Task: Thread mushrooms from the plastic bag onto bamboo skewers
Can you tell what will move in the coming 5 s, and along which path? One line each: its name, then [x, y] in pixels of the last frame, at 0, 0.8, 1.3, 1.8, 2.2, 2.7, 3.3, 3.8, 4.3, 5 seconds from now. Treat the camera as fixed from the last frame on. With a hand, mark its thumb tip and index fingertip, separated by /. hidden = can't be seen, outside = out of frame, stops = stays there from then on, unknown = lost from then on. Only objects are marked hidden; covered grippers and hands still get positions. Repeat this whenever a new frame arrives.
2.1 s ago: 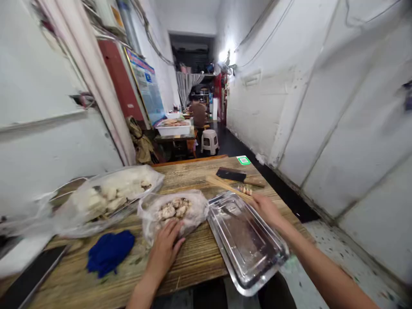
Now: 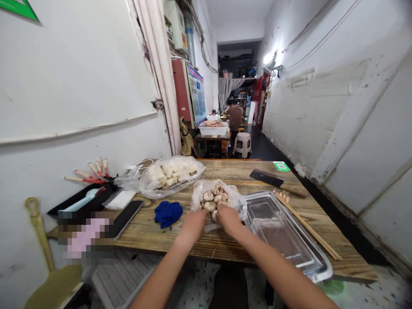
small clear plastic bag of mushrooms: [217, 200] [216, 208] [209, 217] [209, 219] [208, 218] [212, 224] stops
left hand: [204, 219]/[203, 219] [216, 234]/[217, 235] [180, 251]/[183, 250] [202, 258]/[207, 250] [201, 247]/[206, 241] [215, 206]/[215, 205] [220, 201]/[220, 197] [217, 203]/[218, 202] [222, 210]/[223, 208] [222, 211]/[223, 209]
right hand: [220, 213]/[220, 213] [224, 221]/[224, 221] [225, 226]/[227, 226] [212, 246]/[211, 240] [209, 245]/[202, 234] [218, 213]/[211, 201] [224, 208]/[218, 194] [225, 209]/[219, 200] [221, 212]/[218, 203] [223, 213]/[218, 206]

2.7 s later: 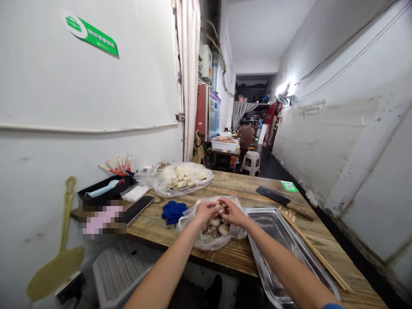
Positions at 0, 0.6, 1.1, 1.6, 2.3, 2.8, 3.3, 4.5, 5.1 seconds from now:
left hand: [221, 206]/[221, 206] [226, 203]/[226, 200] [224, 204]/[224, 204] [228, 211]/[229, 211] [227, 212]/[228, 211] [224, 208]/[225, 207] [226, 208]/[225, 208] [227, 210]/[225, 212] [223, 208]/[225, 207]
right hand: [223, 215]/[218, 202] [229, 211]/[225, 197] [230, 212]/[225, 203] [226, 213]/[224, 205] [228, 214]/[224, 207] [231, 210]/[227, 203] [226, 211]/[222, 202] [228, 210]/[223, 208] [229, 206]/[228, 205]

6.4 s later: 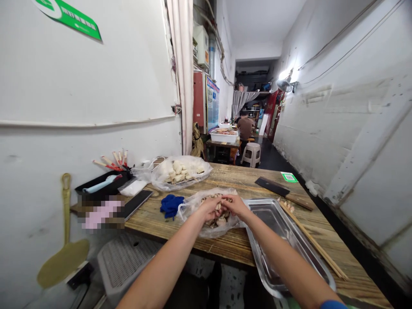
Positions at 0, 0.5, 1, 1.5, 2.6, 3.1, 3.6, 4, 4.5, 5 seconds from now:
right hand: [221, 201]/[219, 199] [222, 202]/[218, 201] [226, 201]/[222, 201] [225, 200]/[224, 200] [222, 205]/[220, 206] [225, 202]/[225, 205] [225, 197]/[227, 202] [224, 195]/[225, 205] [222, 196]/[222, 206] [224, 200]/[227, 208]

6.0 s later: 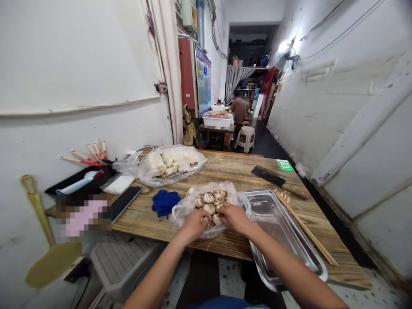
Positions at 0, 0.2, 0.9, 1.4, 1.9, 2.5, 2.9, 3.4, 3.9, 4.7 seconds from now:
left hand: [207, 221]/[211, 221] [203, 225]/[207, 227] [212, 226]/[216, 226] [210, 226]/[215, 216] [216, 202]/[216, 202] [217, 207]/[216, 208] [220, 205]/[218, 203] [220, 208]/[219, 210] [211, 203]/[211, 200] [221, 207]/[218, 206]
right hand: [223, 218]/[220, 217] [224, 217]/[223, 219] [226, 207]/[223, 204] [225, 202]/[225, 199] [217, 202]/[215, 198] [217, 205]/[218, 210] [220, 202]/[222, 205] [218, 206]/[220, 209] [222, 201]/[222, 203] [217, 203]/[220, 207]

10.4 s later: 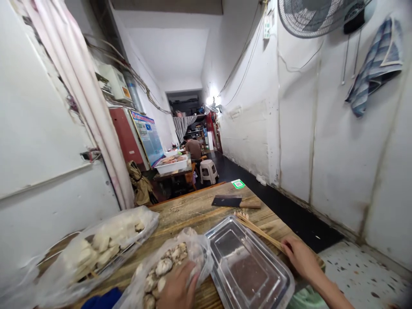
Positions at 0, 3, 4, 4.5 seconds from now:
small pale mushroom piece: hidden outside outside [177, 302]
left hand: [204, 274]/[205, 261] outside [176, 308]/outside [177, 306]/[180, 298]
right hand: [284, 245]/[285, 252] outside outside outside

